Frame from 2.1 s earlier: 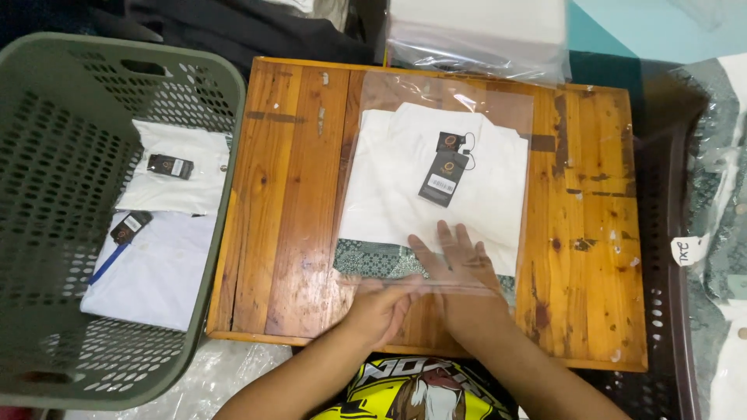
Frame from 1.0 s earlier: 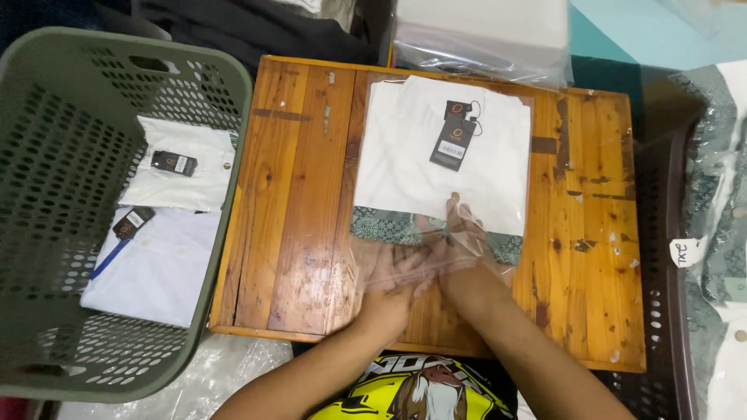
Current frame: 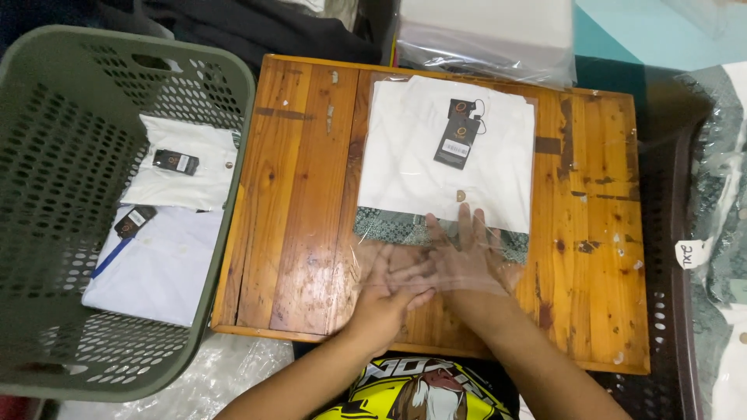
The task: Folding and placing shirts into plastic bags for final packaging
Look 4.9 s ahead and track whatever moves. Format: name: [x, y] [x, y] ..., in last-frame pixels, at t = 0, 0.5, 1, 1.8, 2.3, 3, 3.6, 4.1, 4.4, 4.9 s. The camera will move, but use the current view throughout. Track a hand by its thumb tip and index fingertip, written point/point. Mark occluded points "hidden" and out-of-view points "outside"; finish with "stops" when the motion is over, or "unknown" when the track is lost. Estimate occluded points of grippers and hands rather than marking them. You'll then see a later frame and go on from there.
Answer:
left hand: [417, 279]/[387, 240] [343, 285]/[343, 242] [357, 174]/[352, 173] [360, 175]/[358, 183] [364, 214]/[358, 186] [348, 222]/[351, 199] [437, 226]/[448, 215] [438, 225]/[453, 210] [441, 225]/[457, 208] [451, 222]/[461, 206]
right hand: [431, 279]/[421, 225] [465, 360]/[452, 308] [539, 202]/[539, 204] [533, 204]/[534, 210] [530, 234]/[539, 188] [539, 240]/[540, 194] [473, 220]/[475, 201] stops

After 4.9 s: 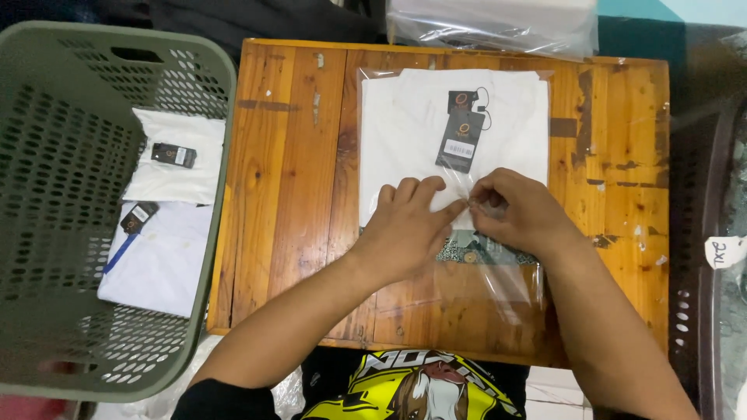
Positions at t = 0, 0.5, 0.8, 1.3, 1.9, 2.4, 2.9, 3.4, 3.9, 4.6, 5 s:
folded white shirt with green patterned band: [454, 166] [454, 166] [455, 166] [456, 169] [454, 168] [453, 171] [441, 180] [424, 195] [424, 197] [437, 184] [437, 179]
clear plastic bag: [453, 190] [454, 191] [455, 191] [456, 195] [453, 194] [453, 197] [445, 200] [433, 210] [433, 211] [449, 197] [449, 188]
left hand: [446, 225]/[460, 206] [446, 227]/[456, 203] [436, 252]/[427, 191] [430, 250]/[421, 192] [444, 306]/[442, 234] [408, 257]/[410, 206] [391, 253]/[389, 210] [373, 289]/[392, 277] [394, 307]/[388, 309] [437, 267]/[436, 259] [347, 215]/[279, 118]
right hand: [471, 215]/[475, 197] [475, 209]/[472, 193] [484, 222]/[484, 190] [498, 232]/[518, 171] [447, 295]/[449, 232] [476, 259]/[485, 212] [470, 271]/[483, 213] [521, 219]/[512, 197] [493, 232]/[488, 210] [478, 274]/[484, 232] [526, 240]/[553, 226]

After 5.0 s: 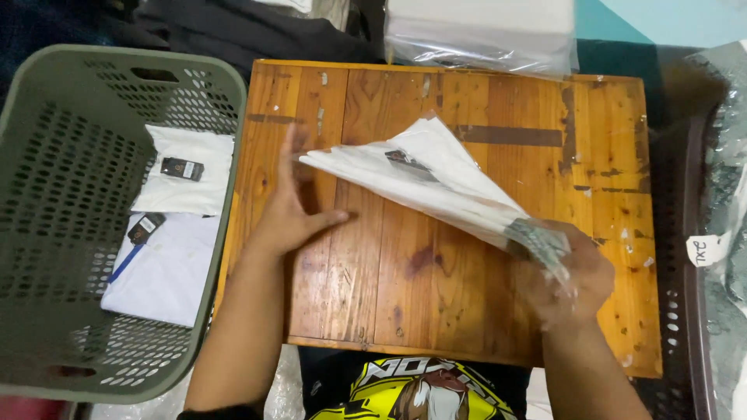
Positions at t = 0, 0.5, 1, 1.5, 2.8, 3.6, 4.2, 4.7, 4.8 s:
folded white shirt with green patterned band: [434, 184] [462, 198] [410, 224] stops
clear plastic bag: [446, 192] [483, 198] [434, 221] stops
left hand: [350, 214]/[289, 125] [345, 195]/[330, 166] [339, 200]/[326, 190] [398, 232]/[378, 172] [424, 250]/[402, 184] [425, 250]/[403, 185] [427, 251]/[407, 187] [404, 195]/[393, 157] [387, 169]/[382, 139]
right hand: [520, 241]/[545, 228] [590, 183]/[598, 199] [540, 162]/[528, 166] [520, 196]/[541, 177] [474, 230]/[503, 200] [479, 221]/[501, 197] [471, 217]/[475, 207] [521, 201]/[544, 176] [518, 203]/[537, 179]

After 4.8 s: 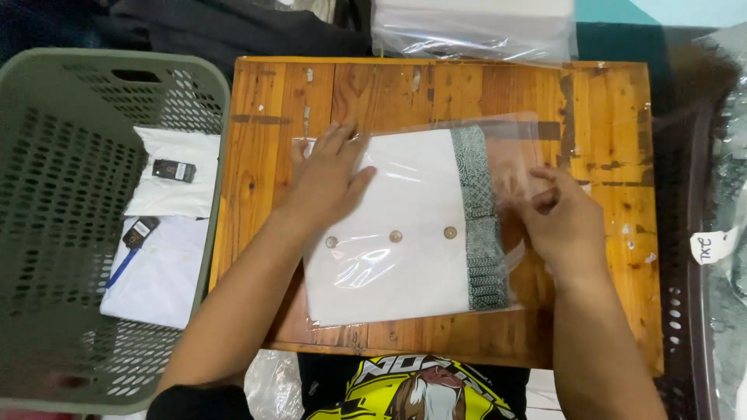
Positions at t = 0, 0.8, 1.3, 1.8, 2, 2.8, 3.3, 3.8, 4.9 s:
folded white shirt with green patterned band: [404, 225] [380, 242] [412, 251] [420, 251] [425, 247] [424, 245] [425, 248] [422, 249] [428, 250]
clear plastic bag: [421, 222] [396, 226] [415, 231] [422, 232] [427, 227] stops
left hand: [374, 169]/[370, 137] [291, 198]/[295, 201] [319, 261]/[313, 268] [342, 143]/[336, 152] [332, 145]/[334, 156] [381, 130]/[375, 137] [414, 165]/[399, 151] [402, 164]/[402, 147] [441, 160]/[452, 145]
right hand: [512, 200]/[533, 175] [506, 247]/[536, 210] [529, 175]/[548, 140] [509, 161]/[515, 153] [517, 151]/[523, 150] [521, 139]/[519, 141] stops

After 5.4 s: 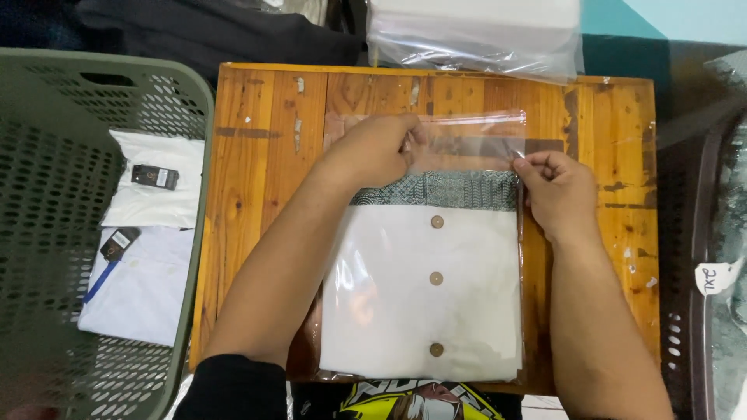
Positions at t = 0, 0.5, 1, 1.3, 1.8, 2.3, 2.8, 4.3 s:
folded white shirt with green patterned band: [423, 275] [420, 275] [415, 277] [408, 279] [405, 277] stops
clear plastic bag: [424, 250] [419, 249] [416, 255] [410, 256] [406, 256] stops
left hand: [408, 156]/[419, 143] [328, 142]/[316, 131] [326, 131]/[329, 128] [328, 130]/[331, 118] [334, 126]/[333, 117] [331, 121]/[338, 119] [337, 133]/[336, 117] [351, 146]/[350, 129]
right hand: [521, 164]/[522, 162] [516, 164]/[519, 161] [431, 163]/[434, 152] [343, 131]/[336, 121] [353, 123]/[345, 116] [330, 136]/[330, 118] [338, 134]/[339, 127] [351, 124]/[348, 128]

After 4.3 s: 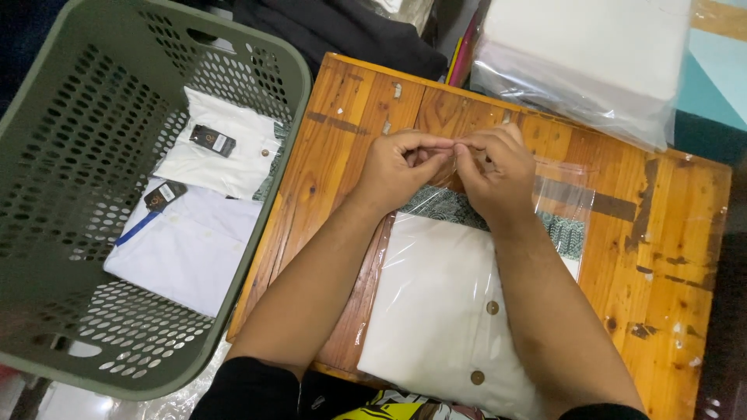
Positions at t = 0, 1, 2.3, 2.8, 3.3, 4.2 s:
thin clear adhesive backing strip: hidden hidden [477, 137] [510, 127] [614, 141] [677, 187]
left hand: [448, 159]/[453, 144] [446, 160]/[455, 146] [439, 148]/[445, 125] [417, 139]/[420, 110] [417, 137]/[416, 112] [422, 141]/[420, 116]
right hand: [458, 140]/[454, 142] [458, 143]/[461, 148] [488, 130]/[484, 138] [526, 120]/[520, 129] [694, 132]/[692, 137] [653, 198]/[660, 201]

